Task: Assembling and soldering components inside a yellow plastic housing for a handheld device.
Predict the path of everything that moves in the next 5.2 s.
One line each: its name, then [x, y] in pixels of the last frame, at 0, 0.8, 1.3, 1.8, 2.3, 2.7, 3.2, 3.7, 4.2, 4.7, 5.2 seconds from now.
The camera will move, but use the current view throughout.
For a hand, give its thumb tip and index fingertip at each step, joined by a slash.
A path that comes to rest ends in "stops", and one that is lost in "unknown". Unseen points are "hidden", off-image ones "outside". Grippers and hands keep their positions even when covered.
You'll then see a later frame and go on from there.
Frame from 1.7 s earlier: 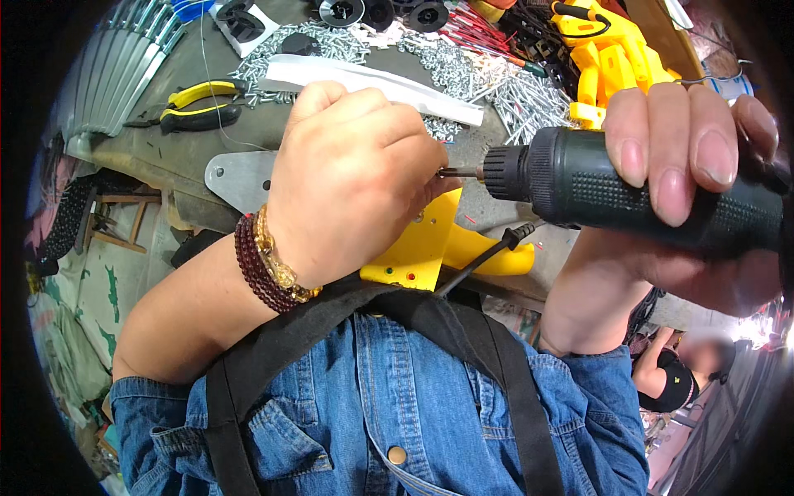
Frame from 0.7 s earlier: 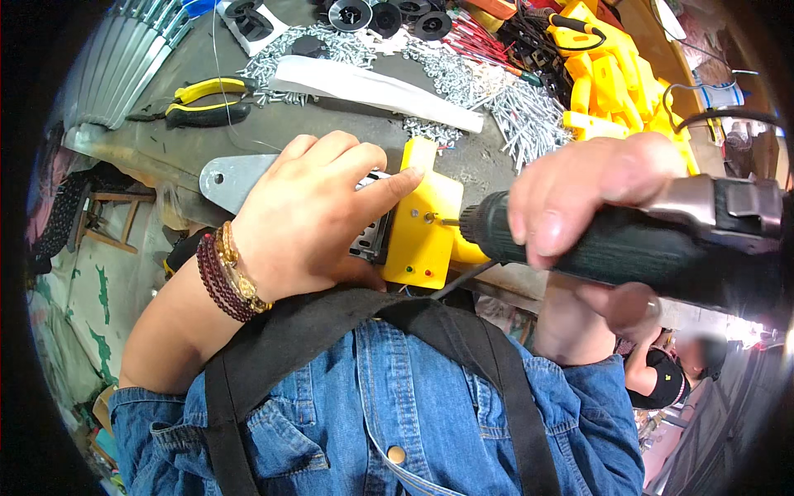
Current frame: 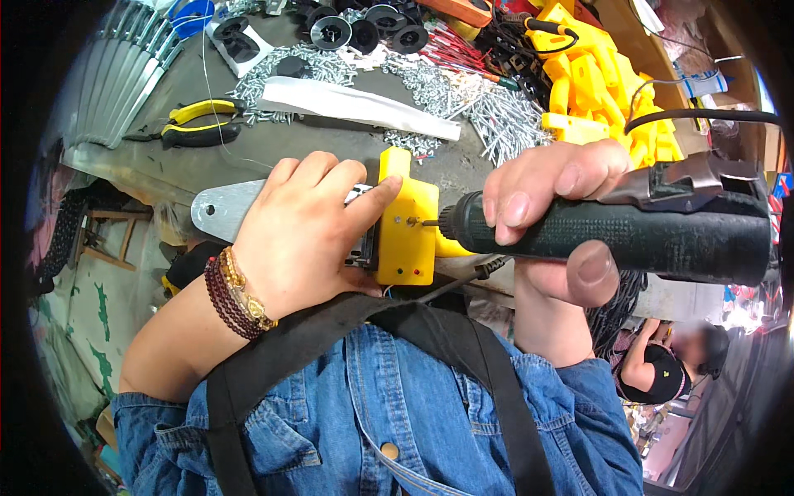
dark green electric screwdriver: [620, 228] [645, 200] [631, 172] [628, 230] [621, 184] [618, 225] [545, 45] [434, 36] [451, 38] [499, 76] [540, 118]
yellow handheld device with metal blade: [399, 226] [396, 225] [397, 221] [404, 248] [401, 246] [401, 252] [350, 211] [352, 183] [340, 201] [287, 190] [273, 222]
left hand: [351, 285]/[397, 184] [358, 281]/[393, 183] [362, 281]/[394, 178] [404, 234]/[410, 208] [408, 220]/[411, 209] [409, 214]/[411, 206] [290, 230]/[327, 155] [258, 183]/[327, 141] [248, 174]/[269, 103] [253, 122]/[269, 65] [259, 217]/[244, 140]
right hand: [568, 290]/[547, 179] [561, 210]/[523, 175] [569, 189]/[544, 125] [563, 291]/[513, 114] [591, 235]/[549, 129] [545, 267]/[530, 142] [465, 139]/[459, 61] [449, 9]/[458, 9] [459, 8]/[449, 17] [495, 46]/[478, 49] [536, 84]/[513, 83]

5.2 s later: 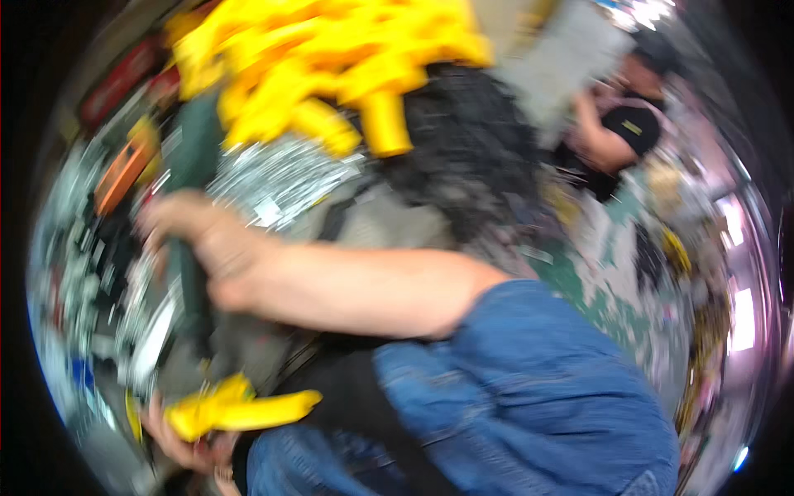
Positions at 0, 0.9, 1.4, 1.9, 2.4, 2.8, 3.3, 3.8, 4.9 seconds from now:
dark green electric screwdriver: [189, 211] [211, 266] [180, 286] [356, 62] [422, 93] stops
yellow handheld device with metal blade: [221, 412] [229, 418] [230, 419] [222, 398] [224, 366] [210, 361] [205, 368] [199, 378] [200, 391]
black power cord: [341, 217] [341, 217] [341, 217] [341, 217] [341, 217] [310, 258] [266, 259] [280, 248] [280, 248]
left hand: [216, 414]/[161, 403] [212, 432]/[178, 414] [219, 431]/[192, 436] [215, 404]/[168, 398] [231, 387]/[184, 336] [221, 374]/[161, 337] [236, 395]/[157, 354] [237, 398]/[136, 371] [236, 405]/[175, 400]
right hand: [157, 208]/[159, 220] [185, 189]/[182, 210] [152, 191]/[131, 227] [386, 1]/[320, 14] [347, 188]/[335, 148] [330, 253]/[318, 247] [291, 232]/[257, 252] [243, 333]/[192, 316] [213, 371]/[199, 378]

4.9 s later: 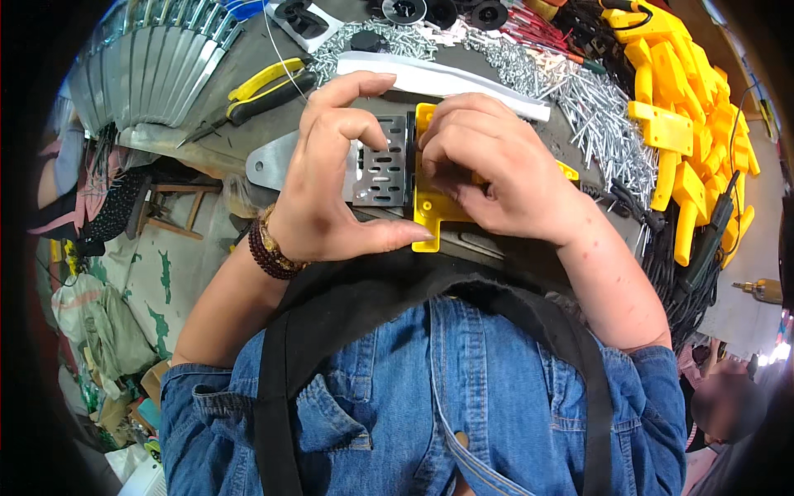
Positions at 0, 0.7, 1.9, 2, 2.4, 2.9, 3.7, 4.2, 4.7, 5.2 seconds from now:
yellow handheld device with metal blade: [416, 171] [405, 181] [415, 180] [416, 177] [431, 174] [462, 180] [448, 153] [453, 147] [455, 151] [447, 150]
black power cord: [608, 198] [608, 198] [608, 198] [608, 198] [608, 198] [629, 201] [621, 200] [612, 212] stops
left hand: [419, 227]/[384, 139] [410, 206]/[380, 130] [434, 219]/[403, 94] [438, 222]/[405, 87] [437, 216]/[419, 72] [446, 228]/[494, 170] [473, 201]/[476, 195] [476, 216]/[485, 206] [489, 219]/[504, 206] [483, 212]/[523, 184]
right hand: [450, 178]/[445, 166] [452, 175]/[423, 153] [448, 167]/[407, 113] [448, 168]/[406, 109] [457, 199]/[445, 137] [526, 212]/[530, 181] [522, 179]/[530, 180] [569, 215]/[573, 192] [571, 216]/[573, 206] [570, 214]/[571, 210]

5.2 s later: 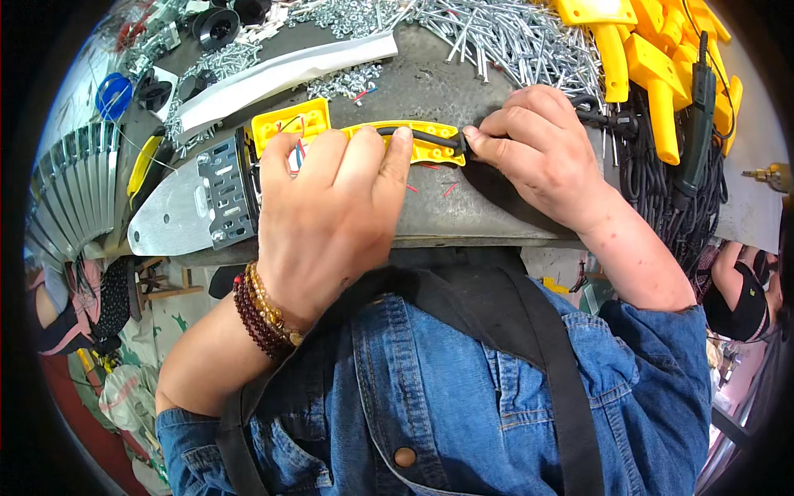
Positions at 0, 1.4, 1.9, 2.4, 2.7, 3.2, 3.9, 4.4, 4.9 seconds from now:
yellow handheld device with metal blade: [292, 149] [282, 166] [302, 151] [300, 163] [301, 164] [296, 163] [273, 226] [264, 221] [244, 220]
black power cord: [533, 130] hidden [560, 115] stops
yellow plastic housing cover: hidden hidden [662, 71] [610, 54] [596, 100] [367, 138] [319, 180] [305, 178] [294, 183]
left hand: [365, 192]/[402, 139] [391, 196]/[413, 147] [389, 202]/[426, 137] [401, 196]/[417, 145] [402, 191]/[418, 140] [385, 239]/[402, 201] [298, 190]/[272, 143] [311, 284]/[298, 137] [307, 281]/[294, 143]
right hand: [486, 149]/[482, 143] [293, 142]/[328, 118] [493, 1]/outside [557, 102]/[499, 56] [497, 131]/[497, 73] [412, 150]/[403, 88] [378, 191]/[359, 123] [370, 178]/[353, 115] [365, 174]/[337, 116]

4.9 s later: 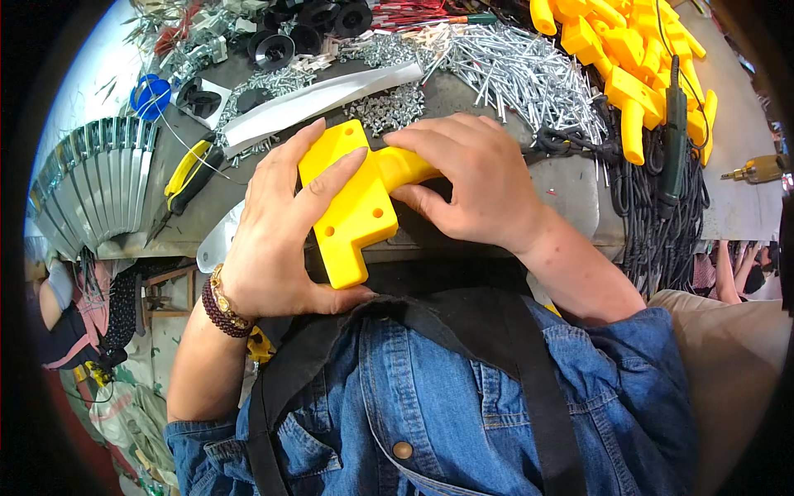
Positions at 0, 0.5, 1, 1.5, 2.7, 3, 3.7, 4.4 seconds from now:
yellow handheld device with metal blade: [304, 221] [314, 215] [301, 211] [308, 207] [342, 230] [323, 220] [318, 220] [311, 219]
yellow plastic housing cover: [354, 192] [364, 185] [375, 183] [379, 180] [396, 194] [381, 181] [384, 177] [377, 181]
long silver screws: hidden hidden hidden hidden hidden hidden [489, 24] [504, 202]
left hand: [353, 283]/[364, 156] [364, 280]/[363, 156] [378, 285]/[369, 172] [371, 264]/[371, 163] [373, 207]/[340, 172] [357, 189]/[344, 160] [380, 146]/[363, 93] [372, 98]/[378, 80]
right hand: [411, 190]/[394, 140] [415, 187]/[402, 139] [423, 187]/[400, 139] [428, 170]/[396, 130] [414, 133]/[446, 150] [491, 84]/[482, 77] [485, 40]/[491, 42] [506, 209]/[509, 202]

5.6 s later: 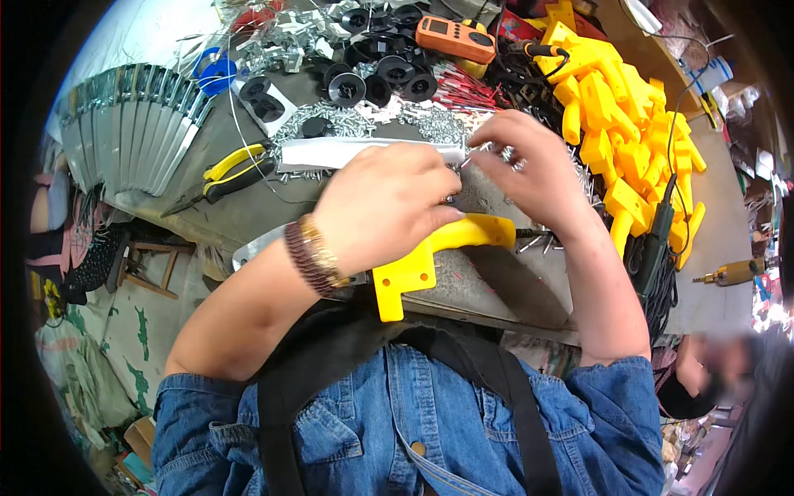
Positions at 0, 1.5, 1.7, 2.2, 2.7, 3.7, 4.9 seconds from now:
yellow handheld device with metal blade: [360, 267] [360, 267] [360, 267] [360, 267] [360, 267] [335, 251] [336, 247]
yellow plastic housing cover: [416, 254] [416, 254] [416, 254] [416, 254] [416, 254] [410, 234] [394, 238]
long white folded paper strip: [370, 151] [448, 65] stops
long silver screws: [469, 159] [424, 190] [435, 180] hidden hidden hidden hidden
long silver screws: [449, 198] [391, 194] hidden hidden hidden hidden hidden
left hand: [439, 210]/[444, 187] [381, 201]/[385, 197] [383, 202]/[386, 192] [381, 200]/[386, 186] [328, 170]/[323, 154] [388, 263]/[389, 254] [362, 154]/[354, 148]
right hand: [475, 162]/[476, 145] [428, 197]/[425, 187] [440, 191]/[443, 182] [454, 304]/[429, 288] [383, 147]/[377, 135] [505, 244]/[503, 231] [598, 233]/[609, 221]

